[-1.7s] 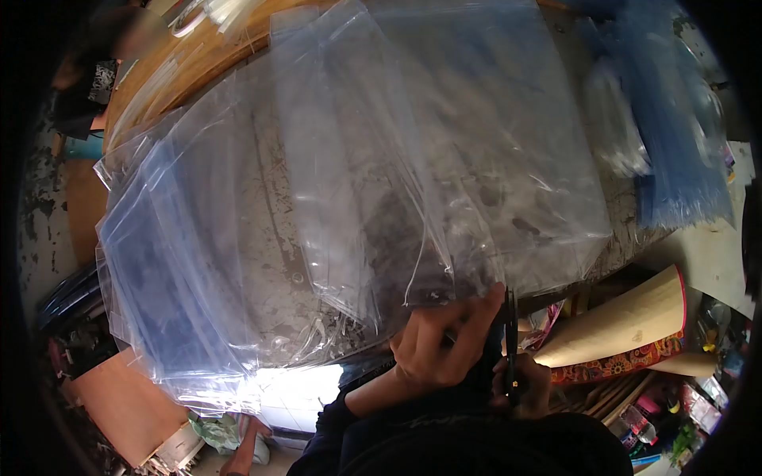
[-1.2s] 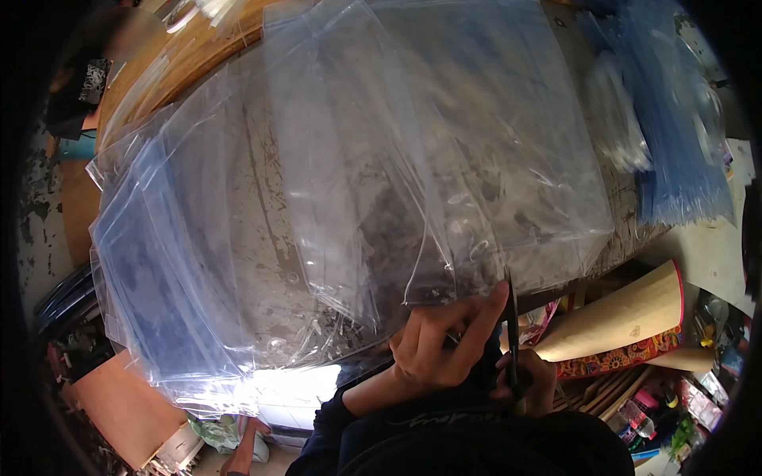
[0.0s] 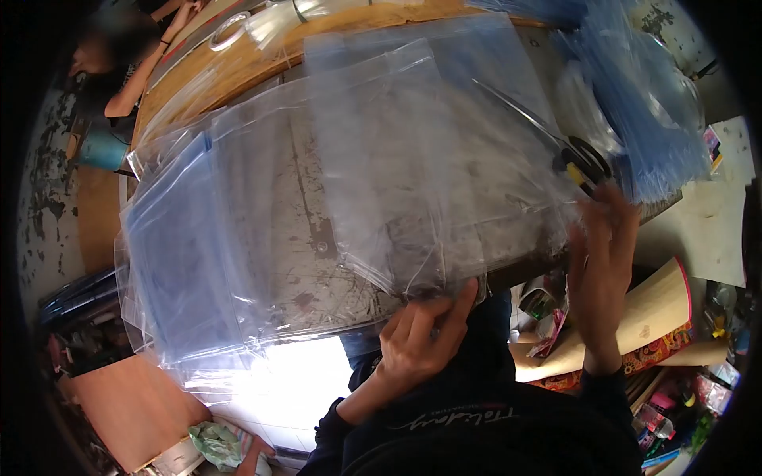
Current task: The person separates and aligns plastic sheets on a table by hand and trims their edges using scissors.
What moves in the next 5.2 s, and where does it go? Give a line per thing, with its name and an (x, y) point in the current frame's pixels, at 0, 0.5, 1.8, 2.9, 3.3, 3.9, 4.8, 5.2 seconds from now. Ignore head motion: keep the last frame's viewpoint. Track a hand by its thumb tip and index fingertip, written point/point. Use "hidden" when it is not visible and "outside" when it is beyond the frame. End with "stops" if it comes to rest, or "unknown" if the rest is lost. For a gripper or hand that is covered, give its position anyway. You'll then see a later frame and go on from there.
clear plastic sheet: (339, 196) (351, 210) (378, 227) (384, 234) (388, 231) (409, 237) stops
left hand: (446, 315)/(471, 287) (441, 333)/(465, 321) (473, 389)/(491, 369) (285, 351)/(283, 345) (320, 340)/(310, 325) (357, 358)/(310, 372) (336, 344)/(328, 338) (402, 374)/(387, 356)
right hand: (580, 220)/(592, 188) (521, 270)/(524, 270) (696, 311)/(693, 312) (497, 323)/(503, 318) (501, 313)/(502, 312) (521, 286)/(522, 282) (511, 284)/(530, 251) (467, 346)/(481, 318)

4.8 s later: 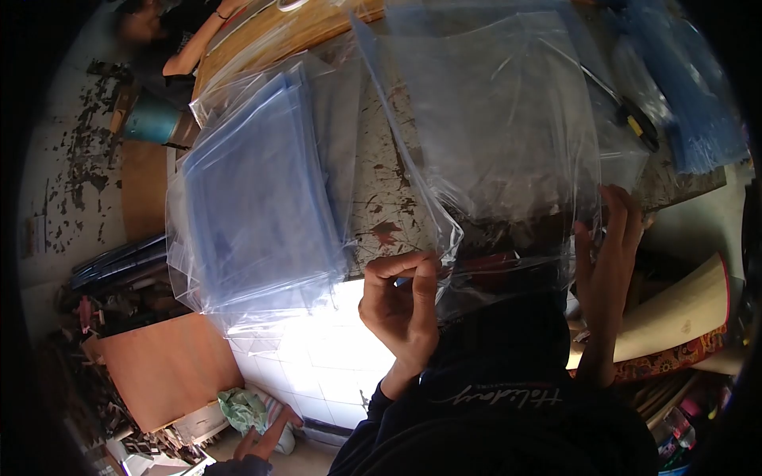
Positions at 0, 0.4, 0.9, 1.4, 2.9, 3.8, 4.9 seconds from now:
clear plastic sheet: (500, 161) (510, 155) (505, 144) (506, 144) (552, 99) (545, 89) (556, 88)
left hand: (424, 264)/(416, 256) (489, 301)/(481, 274) (501, 291)/(494, 271) (509, 289)/(478, 283) (453, 169)/(409, 131) (470, 183)/(419, 131) (267, 270)/(268, 276)
right hand: (588, 222)/(605, 188) (555, 272)/(570, 239) (518, 273)/(510, 269) (523, 265)/(510, 265) (678, 180)/(673, 181) (648, 172)/(656, 154) (664, 206)/(663, 196)

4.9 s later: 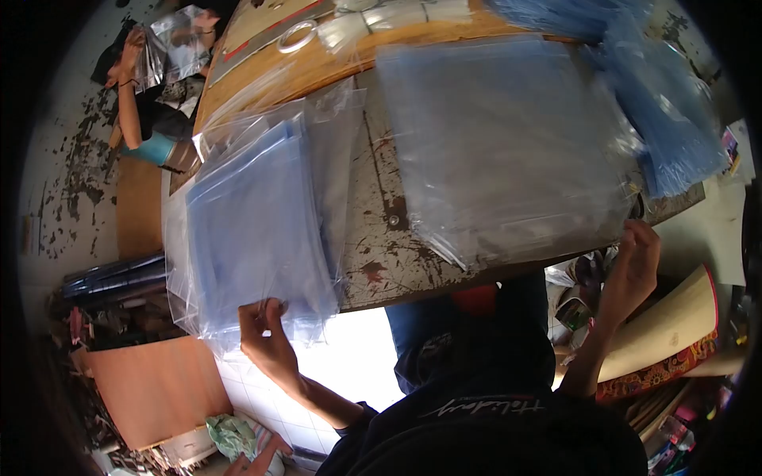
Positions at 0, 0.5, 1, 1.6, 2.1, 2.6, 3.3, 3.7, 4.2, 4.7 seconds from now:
black and yellow scissors: (627, 190) (627, 190) (627, 190) (627, 190) (627, 190) (627, 190) (634, 197) (642, 246) (571, 322) (563, 319)
clear plastic sheet: (256, 232) (312, 198) (403, 183) (395, 189) (388, 195) (383, 197) (382, 195) (393, 195) (405, 198) (402, 199)
left hand: (268, 302)/(268, 307) (468, 333)/(433, 335) (518, 290)/(508, 290) (510, 286)/(501, 288) (511, 285)/(503, 283) (522, 285)/(516, 275) (524, 289)/(525, 274) (525, 291)/(526, 265) (531, 287)/(531, 266) (533, 286)/(532, 265)
right hand: (630, 235)/(628, 226) (549, 276)/(549, 247) (527, 275)/(527, 248) (535, 265)/(533, 244) (533, 272)/(535, 254) (580, 250)/(577, 241) (634, 210)/(638, 181) (654, 289)/(644, 245) (546, 360)/(575, 328) (550, 351)/(572, 326)

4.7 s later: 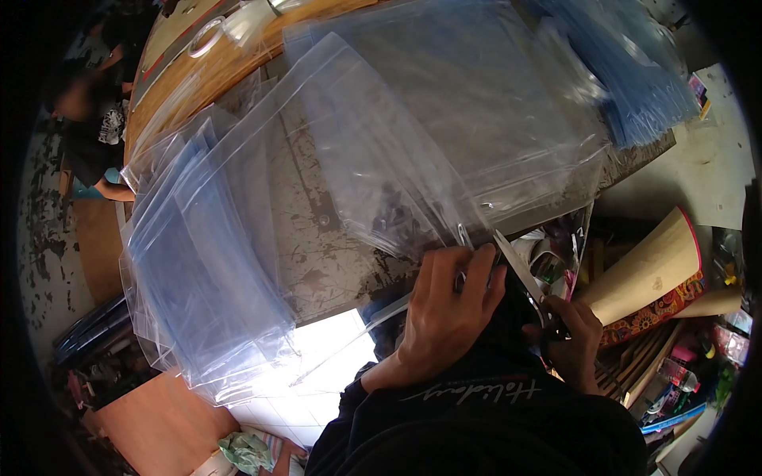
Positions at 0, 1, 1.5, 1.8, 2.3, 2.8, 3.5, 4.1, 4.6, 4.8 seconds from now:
black and yellow scissors: (536, 297) (532, 301) (578, 272) (618, 154) (594, 148) (595, 157) stops
clear plastic sheet: (310, 208) (312, 209) (310, 210) (299, 206) (303, 200) (301, 206) (354, 226) (342, 224) (336, 218) (338, 219)
left hand: (494, 270)/(489, 250) (496, 272)/(492, 250) (492, 273)/(489, 252) (480, 281)/(485, 256) (468, 288)/(479, 268) (468, 291)/(479, 276) (476, 357)/(474, 348) (479, 336)/(487, 333) (500, 328)/(503, 323) (499, 329)/(501, 326)
right hand: (526, 330)/(547, 302) (522, 352)/(530, 321) (564, 310)/(572, 281) (624, 178)/(629, 147) (596, 170)/(598, 140) (509, 284)/(500, 273) (586, 38)/(588, 18) (525, 314)/(523, 274) (507, 290)/(501, 269) (509, 285)/(501, 271)

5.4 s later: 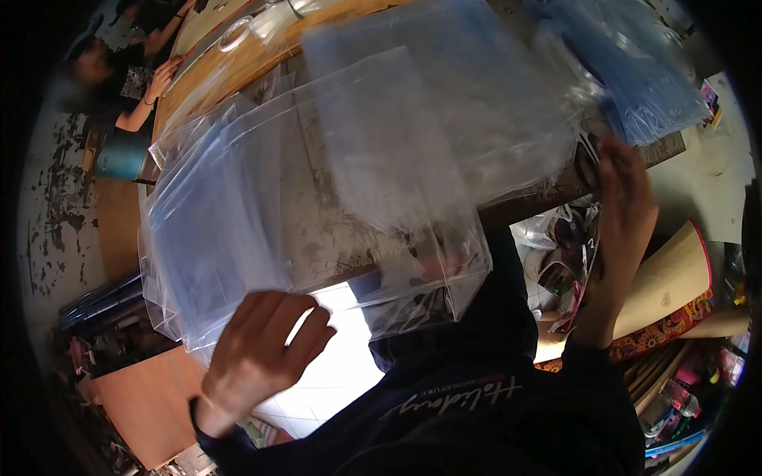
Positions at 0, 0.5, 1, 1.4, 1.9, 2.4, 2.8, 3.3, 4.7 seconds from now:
black and yellow scissors: (585, 150) (585, 156) (614, 228) (556, 274) (545, 272) (541, 271) (548, 271) (555, 270) (543, 257)
clear plastic sheet: (339, 202) (338, 197) (329, 181) (337, 172) (340, 171) (342, 170) (343, 167) (341, 165) (339, 158)
left hand: (320, 331)/(314, 317) (484, 252)/(483, 235) (481, 177)/(477, 175) (480, 176)/(471, 176) (481, 177)/(476, 180) (481, 176)/(478, 179) (479, 171)/(479, 174) (474, 164)/(488, 159) (476, 160)/(485, 160)
right hand: (600, 162)/(603, 138) (588, 160)/(596, 134) (614, 270)/(605, 229) (540, 318)/(555, 289) (529, 319)/(542, 286) (526, 319)/(537, 290) (538, 318)/(550, 287) (544, 314)/(557, 283) (531, 311)/(541, 280)

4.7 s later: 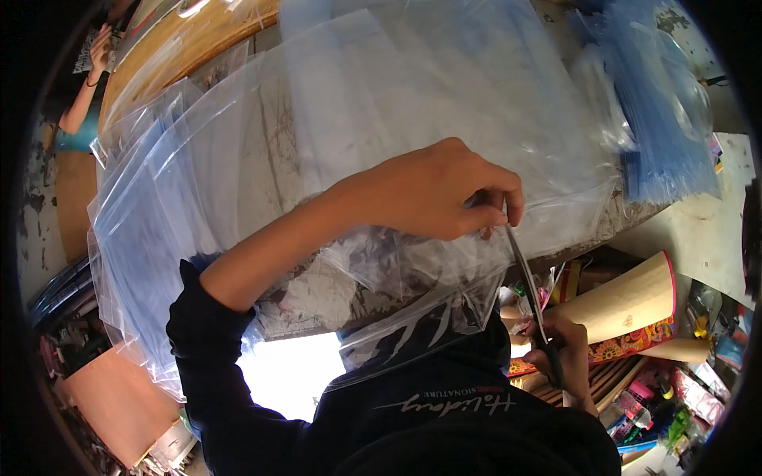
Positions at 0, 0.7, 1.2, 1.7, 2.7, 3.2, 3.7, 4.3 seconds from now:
black and yellow scissors: (535, 312) (615, 172) (613, 181) (613, 181) (613, 181) (613, 181) (613, 181) (644, 232)
clear plastic sheet: (319, 190) (318, 196) (308, 178) (303, 176) (305, 158) (304, 174) (309, 211) (310, 207)
left hand: (497, 221)/(507, 221) (467, 286)/(503, 277) (460, 321)/(478, 314) (461, 321)/(471, 318) (447, 317)/(463, 311) (454, 331)/(470, 326) (376, 261)/(432, 222) (448, 151)/(445, 141)
right hand: (516, 366)/(528, 332) (610, 194)/(609, 170) (514, 297)/(500, 280) (515, 301)/(503, 290) outside unknown

